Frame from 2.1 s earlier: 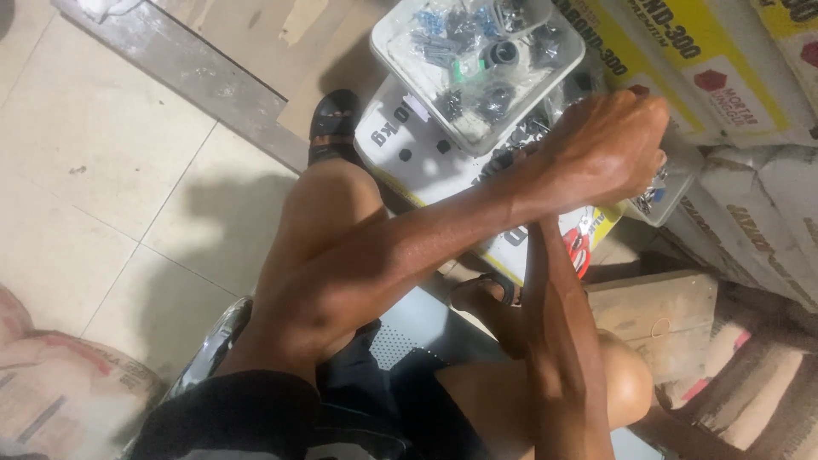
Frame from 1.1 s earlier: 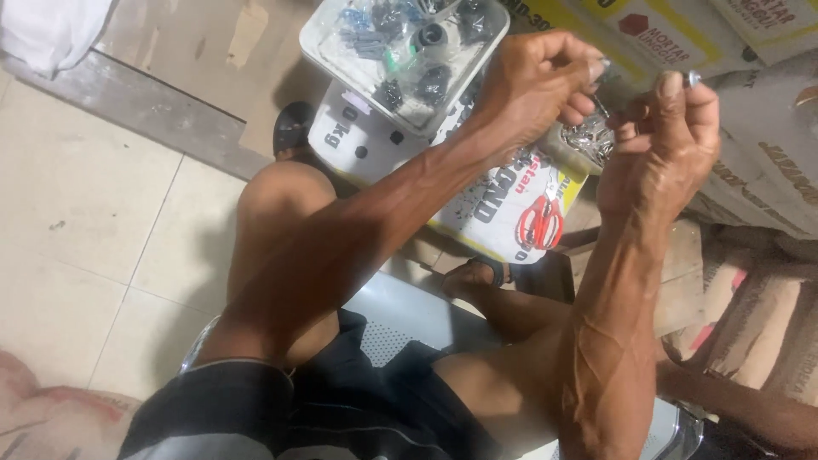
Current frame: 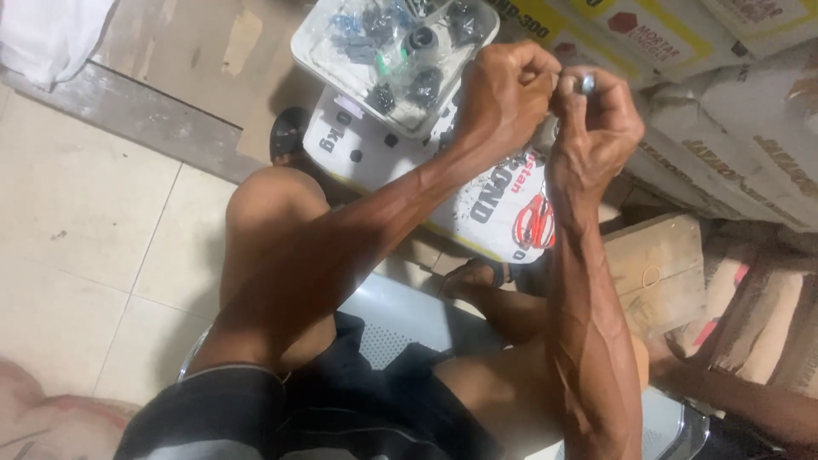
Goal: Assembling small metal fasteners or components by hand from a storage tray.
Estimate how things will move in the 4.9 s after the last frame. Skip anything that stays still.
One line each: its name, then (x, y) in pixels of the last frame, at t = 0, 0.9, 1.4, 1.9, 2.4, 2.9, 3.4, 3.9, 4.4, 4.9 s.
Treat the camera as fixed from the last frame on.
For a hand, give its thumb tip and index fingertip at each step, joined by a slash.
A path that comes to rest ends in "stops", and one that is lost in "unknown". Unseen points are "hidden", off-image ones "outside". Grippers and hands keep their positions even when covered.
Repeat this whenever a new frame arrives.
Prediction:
silver metal screw: hidden hidden hidden hidden hidden (563, 93) (553, 106) (634, 106) (609, 93) (552, 91)
left hand: (557, 75)/(560, 85) (568, 78)/(558, 95) (559, 66)/(546, 80) (555, 74)/(520, 84) (548, 98)/(536, 104) (553, 101)/(547, 103) (536, 79)/(537, 79) (557, 101)/(560, 91) (565, 99)/(562, 96) (535, 103)/(542, 100)
right hand: (577, 81)/(568, 82) (564, 93)/(569, 85) (477, 114)/(476, 127) (460, 140)/(462, 150) (497, 133)/(501, 140) (557, 106)/(561, 109) (561, 107)/(559, 107) (617, 97)/(674, 56) (623, 92)/(626, 88) (566, 96)/(563, 93)

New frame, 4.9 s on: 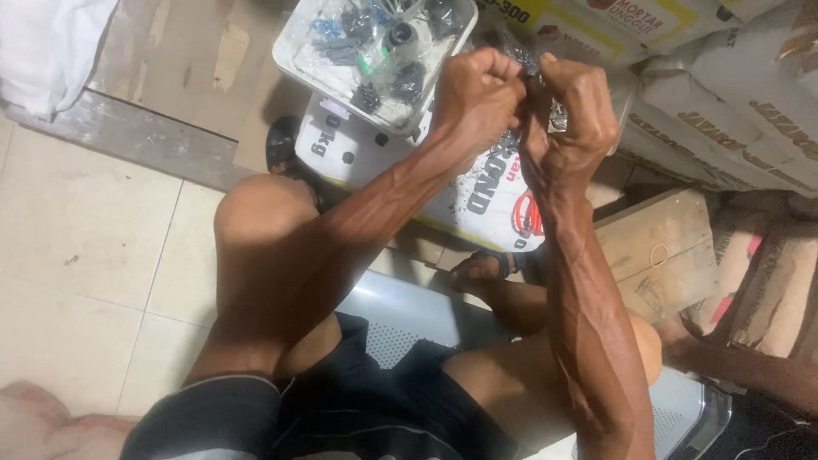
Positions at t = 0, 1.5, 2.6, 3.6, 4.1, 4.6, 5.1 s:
silver metal screw: hidden hidden hidden (546, 77) (548, 94) (533, 81) (540, 89)
left hand: (519, 88)/(526, 83) (506, 62)/(520, 74) (486, 95)/(499, 107) (456, 124)/(461, 139) (467, 140)/(471, 140) (514, 58)/(507, 79) (512, 80)/(529, 83)
right hand: (547, 77)/(544, 74) (464, 135)/(461, 136) (494, 110)/(492, 117) (554, 84)/(552, 90) (557, 102)/(554, 100) (550, 98)/(544, 54) (549, 112)/(550, 75)

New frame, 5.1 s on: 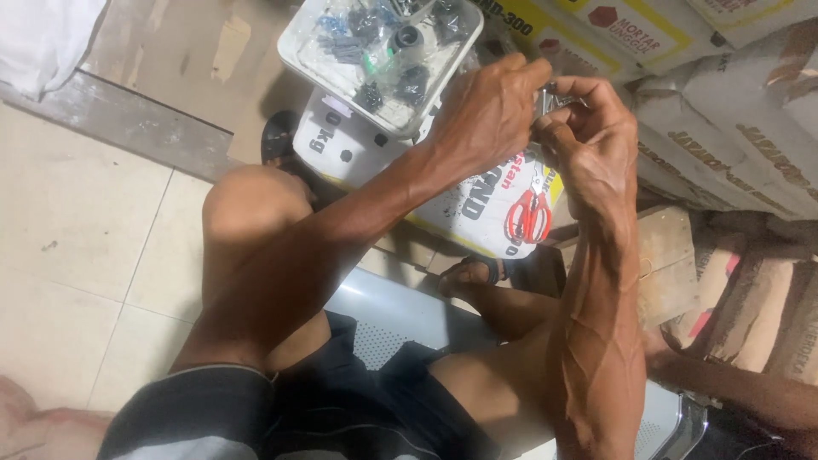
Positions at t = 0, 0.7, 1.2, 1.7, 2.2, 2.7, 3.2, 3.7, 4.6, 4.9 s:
silver metal screw: (543, 102) (569, 115) (548, 84) hidden hidden hidden hidden hidden hidden hidden
left hand: (516, 92)/(533, 95) (552, 110)/(550, 105) (548, 78)/(546, 71) (517, 90)/(506, 107) (500, 55)/(507, 88) (483, 88)/(488, 106) (502, 108)/(503, 115) (505, 85)/(514, 100) (538, 84)/(549, 87) (544, 78)/(551, 75)
right hand: (551, 125)/(553, 89) (547, 124)/(554, 113) (539, 104)/(559, 66) (511, 111)/(508, 103) (451, 134)/(440, 124) (461, 180)/(452, 171) (505, 177)/(495, 165) (497, 182)/(508, 188) (559, 91)/(560, 114) (571, 88)/(562, 107)

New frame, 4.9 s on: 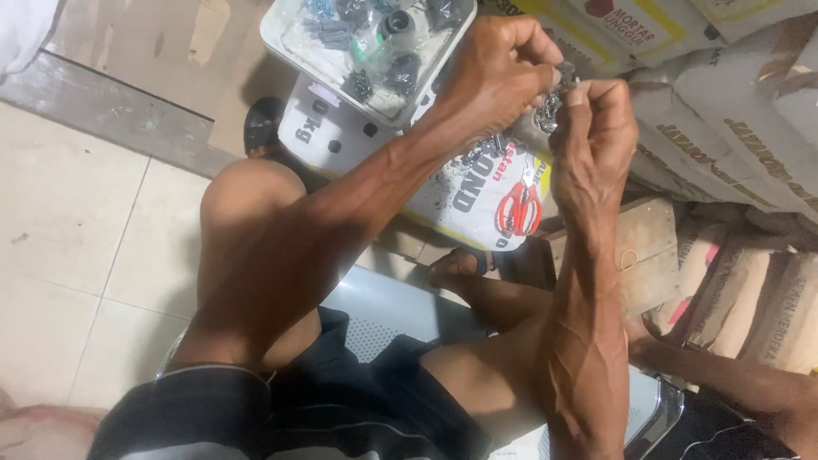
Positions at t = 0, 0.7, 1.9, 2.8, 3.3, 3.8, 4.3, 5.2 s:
silver metal screw: (569, 79) (569, 105) hidden hidden hidden hidden hidden hidden
silver metal screw: hidden hidden hidden hidden (620, 91) (659, 88) (543, 98) (573, 90)
left hand: (550, 75)/(557, 72) (542, 93)/(558, 104) (514, 79)/(517, 103) (507, 105)/(513, 108) (423, 145)/(435, 141) (431, 123)/(441, 128) (518, 81)/(517, 72) (561, 74)/(571, 74)
right hand: (578, 86)/(568, 106) (561, 120)/(560, 85) (502, 110)/(499, 123) (549, 107)/(541, 109) (641, 85)/(660, 99) (648, 96)/(651, 89) (551, 110)/(543, 111) (570, 105)/(582, 96)

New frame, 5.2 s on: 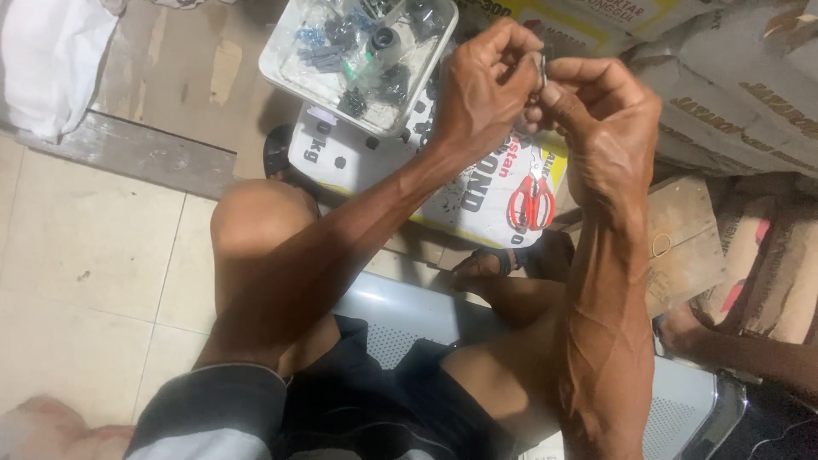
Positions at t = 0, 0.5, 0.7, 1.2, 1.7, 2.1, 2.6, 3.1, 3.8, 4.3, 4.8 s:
silver metal screw: hidden hidden hidden hidden hidden (561, 76) (555, 69) (549, 80) (606, 93) (565, 92) hidden
left hand: (532, 57)/(541, 55) (520, 84)/(517, 98) (500, 86)/(507, 96) (506, 71)/(514, 85) (529, 105)/(521, 109) (535, 79)/(537, 100) (528, 81)/(530, 102) (539, 70)/(527, 78) (472, 99)/(484, 107) (464, 153)/(463, 159) (458, 147)/(465, 149)
right hand: (539, 86)/(551, 75) (518, 78)/(528, 83) (478, 89)/(479, 84) (397, 43)/(390, 29) unknown

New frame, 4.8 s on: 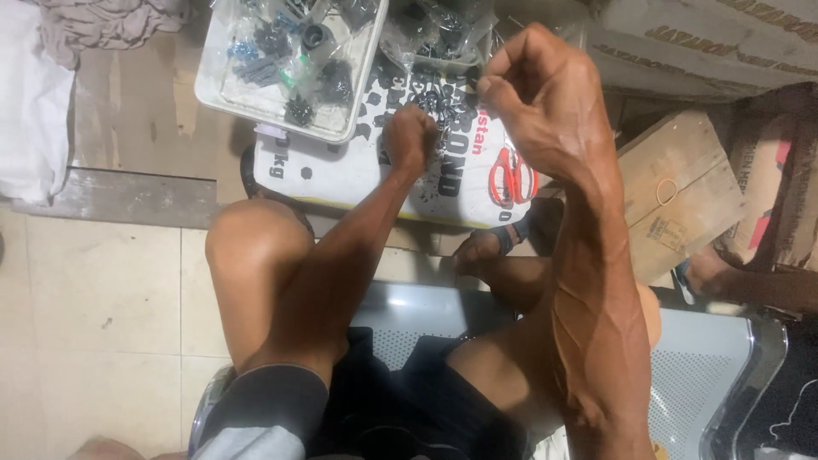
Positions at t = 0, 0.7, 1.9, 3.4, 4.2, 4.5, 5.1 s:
silver metal screw: hidden hidden hidden hidden (478, 83) (497, 60) (469, 55)
left hand: (423, 130)/(430, 130) (468, 103)/(468, 118) (453, 16)/(460, 17) (483, 76)/(473, 91) (445, 60)/(463, 73) (464, 53)/(472, 74) (453, 68)/(458, 74)
right hand: (489, 79)/(492, 85) (528, 49)/(536, 55) (502, 36)/(494, 22) (442, 79)/(436, 70) (497, 96)/(486, 80) (523, 60)/(515, 49) (479, 65)/(481, 69)

